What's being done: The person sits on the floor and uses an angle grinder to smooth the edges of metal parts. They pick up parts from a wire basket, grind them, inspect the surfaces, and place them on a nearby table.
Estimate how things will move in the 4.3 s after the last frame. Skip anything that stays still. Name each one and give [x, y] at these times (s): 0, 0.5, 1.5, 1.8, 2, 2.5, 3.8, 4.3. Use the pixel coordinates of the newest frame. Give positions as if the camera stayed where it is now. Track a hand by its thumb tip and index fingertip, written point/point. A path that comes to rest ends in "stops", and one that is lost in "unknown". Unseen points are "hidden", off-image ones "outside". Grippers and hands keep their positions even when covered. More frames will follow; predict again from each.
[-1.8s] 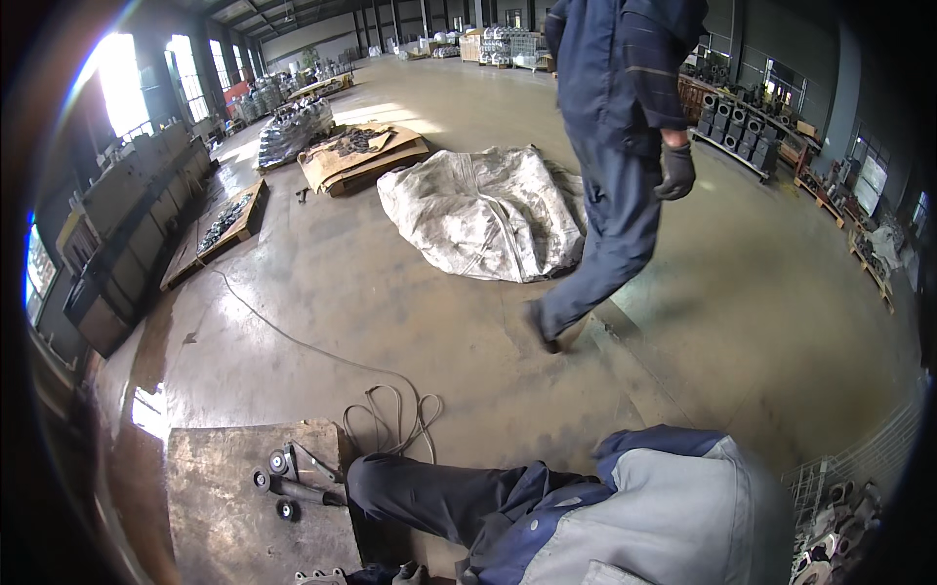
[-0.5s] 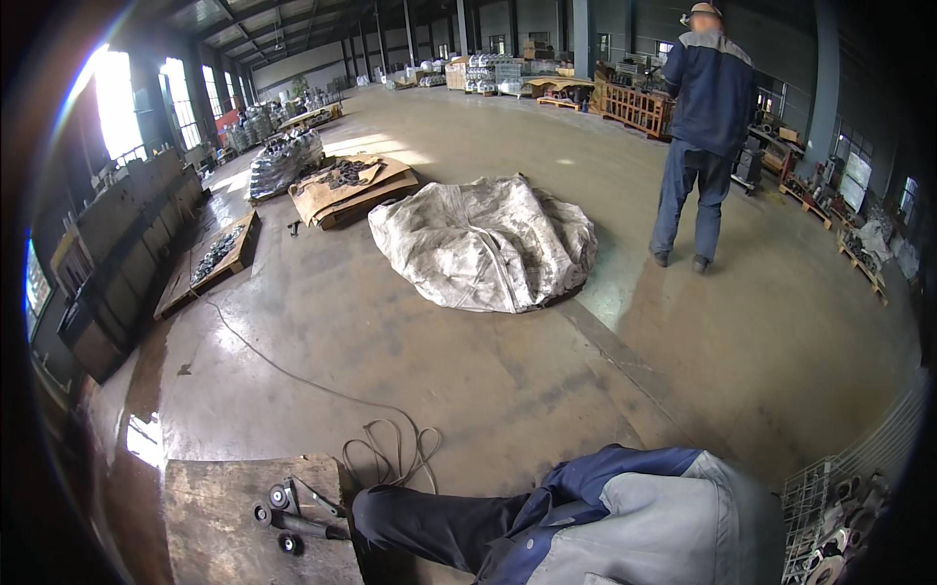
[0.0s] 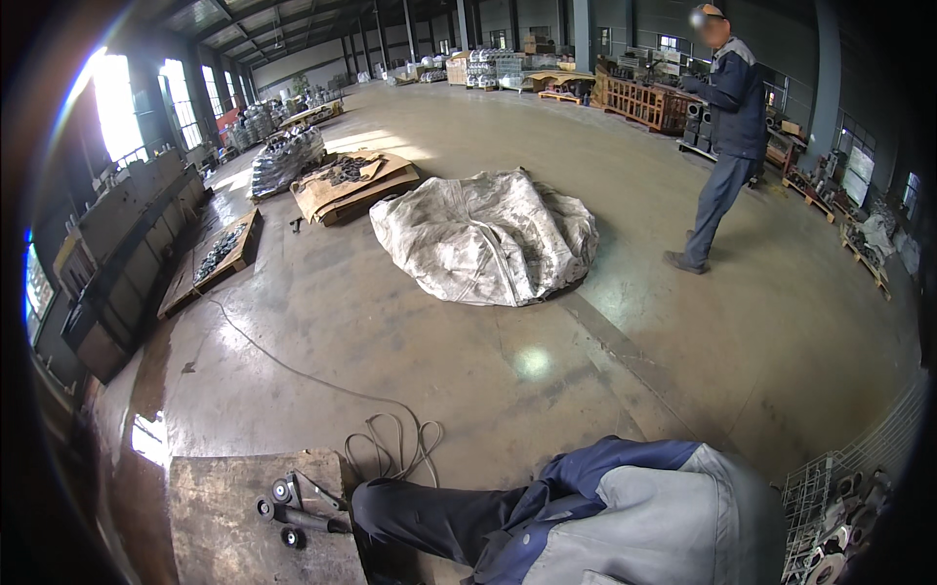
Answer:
left hand: [423, 580]/[420, 574] outside/[422, 580] [424, 584]/[420, 582] [423, 583]/[419, 579] [421, 582]/[416, 578] [420, 584]/[414, 579] outside unknown

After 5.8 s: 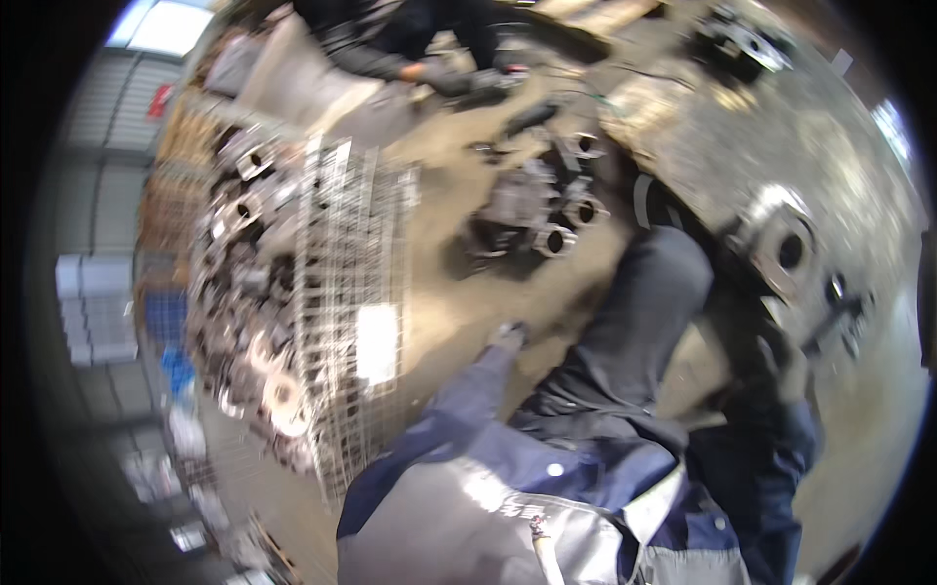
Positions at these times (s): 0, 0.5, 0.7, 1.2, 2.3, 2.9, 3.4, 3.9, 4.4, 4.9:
angle grinder: [832, 317] [832, 317] [832, 317] [832, 317] [824, 297] [864, 315] [851, 294] [855, 320] [851, 312] [816, 291]
left hand: [520, 329]/[521, 329] [518, 329]/[516, 323] [513, 316]/[510, 307] [747, 170]/[755, 150] [844, 248]/[844, 244] [850, 281]/[845, 279] [838, 333]/[835, 323] [842, 323]/[850, 323] [844, 352]/[839, 328] [823, 311]/[818, 318]
right hand: [768, 345]/[773, 327] [760, 349]/[769, 331] [755, 333]/[766, 312] [831, 326]/[836, 315] [797, 329]/[810, 336] [844, 343]/[843, 342] [809, 361]/[825, 334] [822, 362]/[802, 355] [803, 364]/[841, 343] [800, 331]/[820, 289]

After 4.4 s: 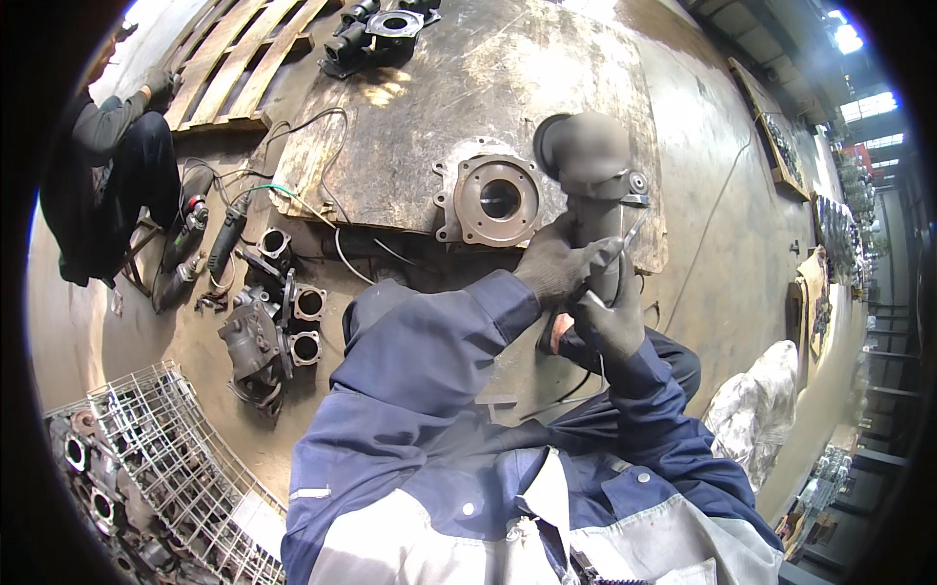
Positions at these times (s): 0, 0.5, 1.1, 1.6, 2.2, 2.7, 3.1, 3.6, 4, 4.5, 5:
angle grinder: [596, 212] [542, 226] [504, 227] [510, 238] [543, 168] [593, 232] [595, 306] [504, 247] [546, 293] [596, 242] [578, 314]
left hand: [616, 248]/[597, 225] [565, 232]/[567, 237] [506, 221]/[528, 226] [527, 242]/[555, 245] [531, 165]/[561, 167] [600, 239]/[601, 241] [603, 322]/[597, 320] [518, 260]/[522, 258] [574, 302]/[575, 309] [589, 247]/[593, 251] [585, 319]/[571, 313]
right hand: [581, 289]/[609, 237] [555, 267]/[551, 211] [508, 259]/[505, 205] [524, 272]/[516, 213] [532, 179]/[527, 157] [607, 239]/[591, 230] [602, 312]/[581, 302] [505, 283]/[508, 227] [561, 331]/[561, 265] [589, 258]/[585, 230] [582, 328]/[571, 302]

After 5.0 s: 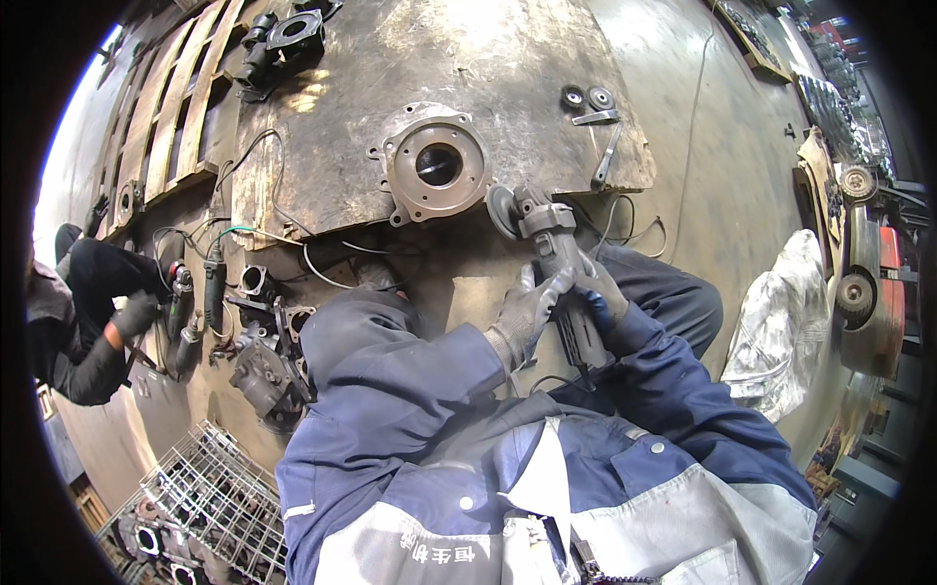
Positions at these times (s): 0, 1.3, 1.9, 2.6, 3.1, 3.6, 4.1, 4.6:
angle grinder: [558, 263] [700, 164] [704, 167] [663, 134] [654, 135] [646, 133] [648, 136] [645, 142]
left hand: [568, 266]/[555, 261] [611, 364]/[606, 349] [631, 358]/[626, 311] [463, 215]/[445, 167] [411, 120]/[396, 129] [400, 118]/[404, 145] [396, 120]/[408, 148] [403, 135]/[396, 144]
right hand: [567, 277]/[552, 250] [711, 148]/[695, 138] [719, 164]/[701, 141] [669, 126]/[648, 107] [654, 120]/[636, 105] [644, 124]/[626, 109] [648, 127]/[629, 113] [645, 132]/[625, 119]

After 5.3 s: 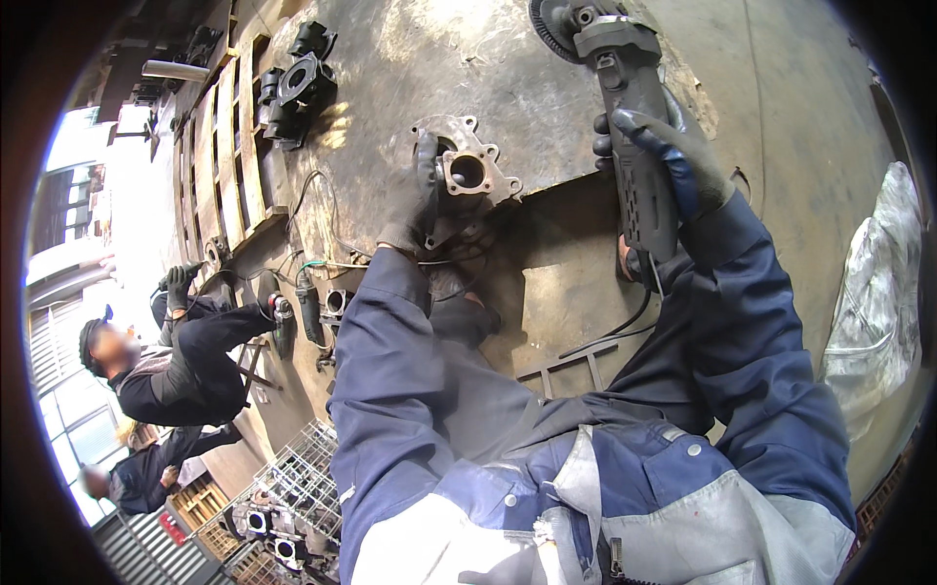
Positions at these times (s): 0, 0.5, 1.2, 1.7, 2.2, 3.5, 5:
angle grinder: [631, 114] [603, 130] [558, 165] [560, 173] [529, 177] [544, 191] [562, 226]
flanged cast metal housing: [461, 178] [452, 174] [452, 174] [452, 174] [443, 183] [443, 180] [453, 175]
left hand: [437, 156]/[424, 153] [486, 157]/[510, 155] [528, 153]/[547, 141] [370, 160]/[388, 150] [399, 176]/[405, 164] [419, 191]/[399, 157] [417, 177]/[422, 170]
right hand: [624, 117]/[612, 99] [592, 147]/[588, 121] [540, 195]/[550, 146] [546, 197]/[546, 171] [508, 201]/[517, 170] [534, 228]/[535, 176] [573, 273]/[563, 209]

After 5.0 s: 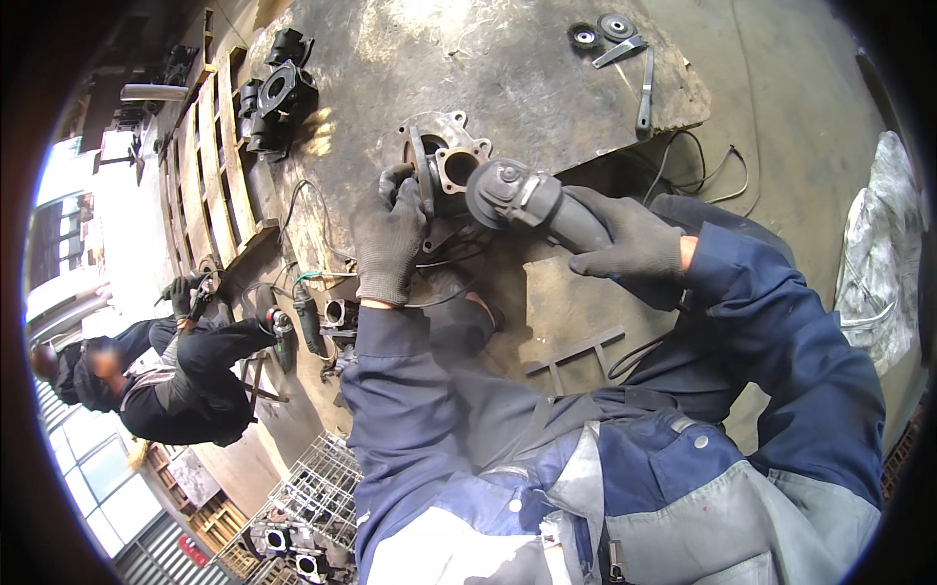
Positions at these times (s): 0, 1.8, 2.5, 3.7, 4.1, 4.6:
angle grinder: [565, 219] [604, 145] [507, 185] [557, 133] [568, 126] [586, 134]
flanged cast metal housing: [447, 174] [441, 180] [423, 184] [440, 173] [443, 182] [451, 175]
left hand: [408, 180]/[413, 171] [382, 140]/[405, 143] [350, 153]/[401, 172] [430, 181]/[424, 166] [375, 151]/[407, 152] [385, 134]/[430, 131]
right hand: [580, 269]/[564, 201] [598, 149]/[582, 144] [498, 220]/[497, 183] [538, 154]/[519, 119] [547, 140]/[538, 117] [567, 149]/[566, 127]

